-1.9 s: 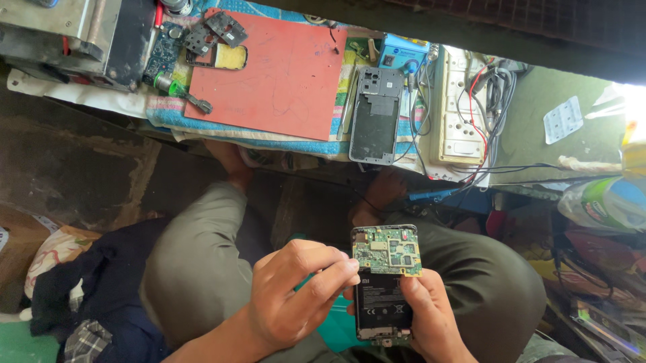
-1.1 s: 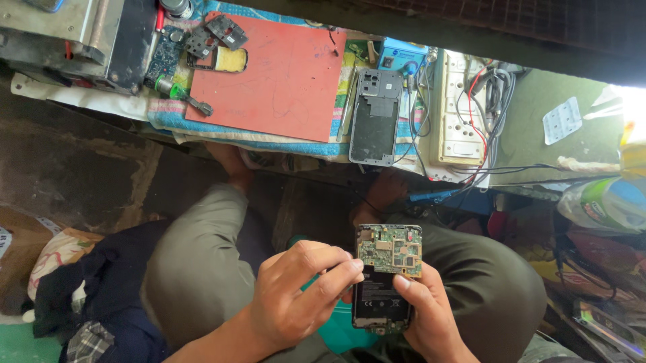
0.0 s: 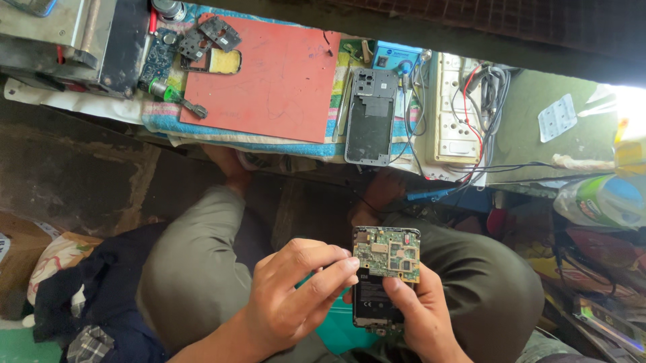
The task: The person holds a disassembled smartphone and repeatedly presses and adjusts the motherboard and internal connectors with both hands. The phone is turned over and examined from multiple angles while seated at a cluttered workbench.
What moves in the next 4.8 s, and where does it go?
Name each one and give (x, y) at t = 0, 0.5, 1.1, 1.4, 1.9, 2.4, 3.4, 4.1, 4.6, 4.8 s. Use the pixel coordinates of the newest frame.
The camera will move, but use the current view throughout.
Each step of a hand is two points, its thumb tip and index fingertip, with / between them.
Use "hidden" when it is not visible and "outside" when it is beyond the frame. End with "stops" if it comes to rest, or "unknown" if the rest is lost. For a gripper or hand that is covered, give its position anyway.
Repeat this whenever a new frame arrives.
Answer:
opened smartphone body with black battery: (385, 281) (385, 282) (380, 283) (389, 278) (390, 280) (391, 288) (389, 289) (405, 250) (414, 222) (415, 230)
green phone motherboard: (388, 253) (388, 254) (369, 252) (341, 219) (362, 247) (365, 262) (363, 264) (376, 221) (385, 190) (380, 211)
left hand: (352, 280)/(353, 261) (353, 282)/(354, 263) (328, 260)/(324, 248) (301, 220)/(312, 224) (321, 239)/(330, 237) (322, 257)/(334, 249) (322, 258)/(332, 256) (334, 212)/(344, 208) (331, 178)/(344, 174) (325, 207)/(337, 202)
right hand: (391, 281)/(375, 265) (390, 277)/(375, 265) (383, 275)/(363, 265) (394, 265)/(372, 254) (397, 268)/(371, 257) (400, 280)/(376, 264) (398, 281)/(374, 265) (414, 238)/(384, 227) (425, 207)/(390, 196) (427, 217)/(393, 205)

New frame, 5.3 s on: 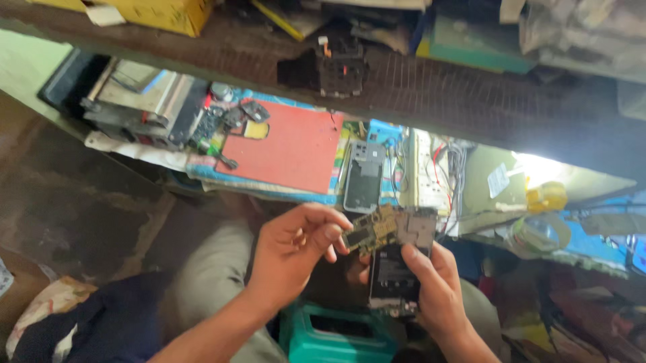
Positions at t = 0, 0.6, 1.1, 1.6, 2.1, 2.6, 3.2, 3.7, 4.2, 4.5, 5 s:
opened smartphone body with black battery: (401, 262) (397, 271) (402, 271) (400, 275) (401, 275) (398, 277) (399, 272) (393, 271) stops
green phone motherboard: (370, 230) (372, 237) (384, 235) (383, 236) (385, 237) (387, 238) (390, 231) stops
left hand: (335, 227)/(343, 223) (334, 232)/(343, 229) (347, 230)/(354, 229) (347, 228)/(355, 226) (350, 227)/(357, 223) (353, 228)/(358, 223) (355, 240)/(361, 216) (352, 245)/(359, 217) (351, 250)/(359, 217) (359, 249)/(364, 212) (359, 248)/(366, 213)
right hand: (407, 244)/(381, 239) (406, 260)/(380, 249) (417, 256)/(385, 252) (412, 265)/(383, 255) (413, 266)/(385, 254) (408, 269)/(381, 257) (410, 261)/(381, 253) (403, 260)/(376, 247) stops

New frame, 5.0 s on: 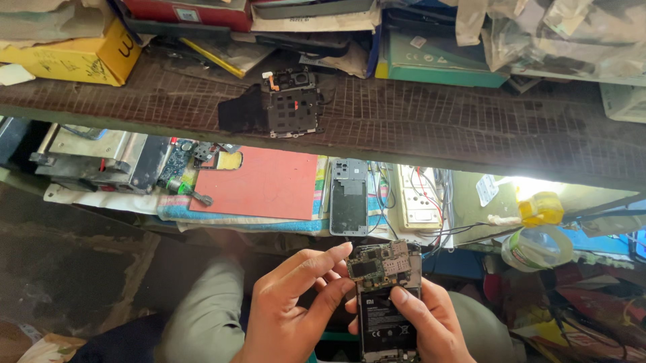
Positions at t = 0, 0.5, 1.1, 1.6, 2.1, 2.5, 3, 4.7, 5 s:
opened smartphone body with black battery: (388, 305) (388, 305) (390, 307) (391, 308) (381, 308) (365, 302) (373, 303) (357, 288) (377, 294)
green phone motherboard: (378, 265) (378, 266) (380, 268) (378, 267) (372, 271) (312, 272) (329, 271) (342, 298) (365, 251)
left hand: (347, 285)/(349, 246) (346, 286)/(348, 247) (347, 286)/(348, 250) (346, 288)/(347, 251) (334, 293)/(336, 258) (278, 291)/(284, 257) (299, 284)/(301, 257) (307, 288)/(309, 272) (343, 258)/(335, 229)
right hand: (399, 291)/(369, 273) (399, 292)/(369, 276) (400, 295)/(372, 277) (400, 295)/(373, 278) (394, 300)/(362, 285) (372, 303)/(348, 291) (387, 301)/(354, 286) (366, 307)/(351, 293) (382, 283)/(359, 261)

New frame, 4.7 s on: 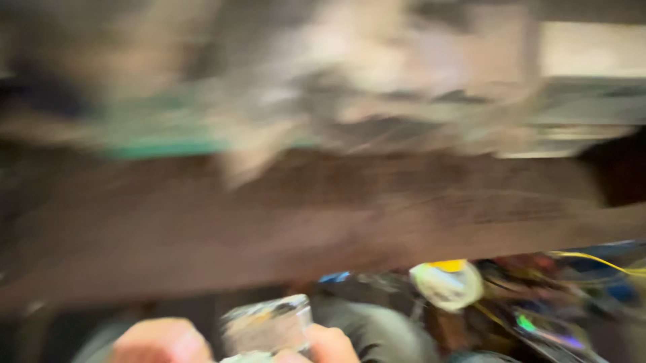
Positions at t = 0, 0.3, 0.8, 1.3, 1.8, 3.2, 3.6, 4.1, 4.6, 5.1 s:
opened smartphone body with black battery: (270, 333) (284, 348) (281, 334) (271, 346) (272, 343) (272, 341) (271, 344) (273, 342) (269, 344) (271, 347)
green phone motherboard: (247, 358) (253, 313) (235, 294) (217, 309) (242, 317) (262, 318) stops
left hand: (202, 356)/(197, 341) (226, 329)/(210, 294) (217, 313)/(204, 283) (182, 323)/(160, 280) (213, 338)/(202, 308) (215, 341)/(212, 321) (217, 340)/(211, 321) (214, 340)/(208, 324) (217, 336)/(214, 314) (215, 337)/(208, 318)
right hand: (280, 356)/(264, 339) (286, 336)/(262, 308) (286, 320)/(263, 302) (276, 330)/(253, 317) (275, 325)/(253, 315) (264, 333)/(256, 323) (264, 334)/(255, 322) (265, 333)/(257, 321) (264, 336)/(254, 322) (263, 339)/(253, 326)

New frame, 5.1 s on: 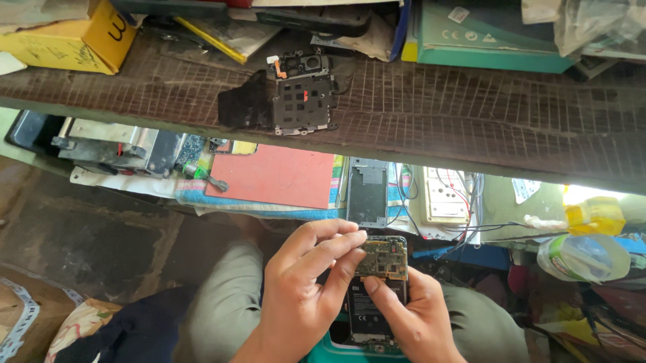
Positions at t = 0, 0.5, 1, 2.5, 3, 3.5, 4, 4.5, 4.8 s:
left hand: (358, 254)/(360, 235) (357, 255)/(358, 237) (355, 254)/(358, 238) (367, 267)/(362, 229) (364, 265)/(357, 238) (354, 250)/(349, 238) (350, 255)/(345, 247) (350, 255)/(344, 250) (348, 249)/(344, 247)
right hand: (372, 283)/(363, 272) (371, 284)/(362, 272) (377, 281)/(364, 269) (384, 277)/(373, 264) (377, 278)/(370, 268) (370, 283)/(363, 272) (371, 284)/(365, 269) stops

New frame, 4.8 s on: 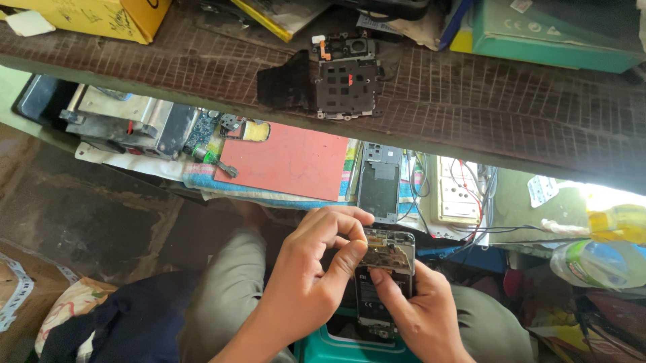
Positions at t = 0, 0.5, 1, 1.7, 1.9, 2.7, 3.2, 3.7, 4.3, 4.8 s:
opened smartphone body with black battery: (385, 282) (386, 281) (402, 277) (406, 303) (404, 306) (385, 293) (384, 297) stops
green phone motherboard: (387, 256) (386, 250) (396, 293) (386, 319) (384, 319) (392, 273) (382, 265) (383, 264) (388, 264) (394, 268)
left hand: (364, 243)/(359, 240) (357, 236)/(353, 237) (366, 284)/(363, 271) (357, 348)/(359, 329) (359, 347)/(361, 328) (361, 263)/(354, 257) (359, 250)/(352, 247) (361, 249)/(355, 245) (369, 245)/(360, 241) (373, 251)/(368, 243)
right hand: (376, 275)/(372, 262) (380, 269)/(374, 256) (392, 285)/(394, 267) (385, 296)/(394, 273) (380, 301)/(390, 274) (373, 294)/(376, 256) (375, 289)/(389, 235) (374, 288)/(386, 236) (374, 288)/(386, 236) (384, 287)/(384, 261)

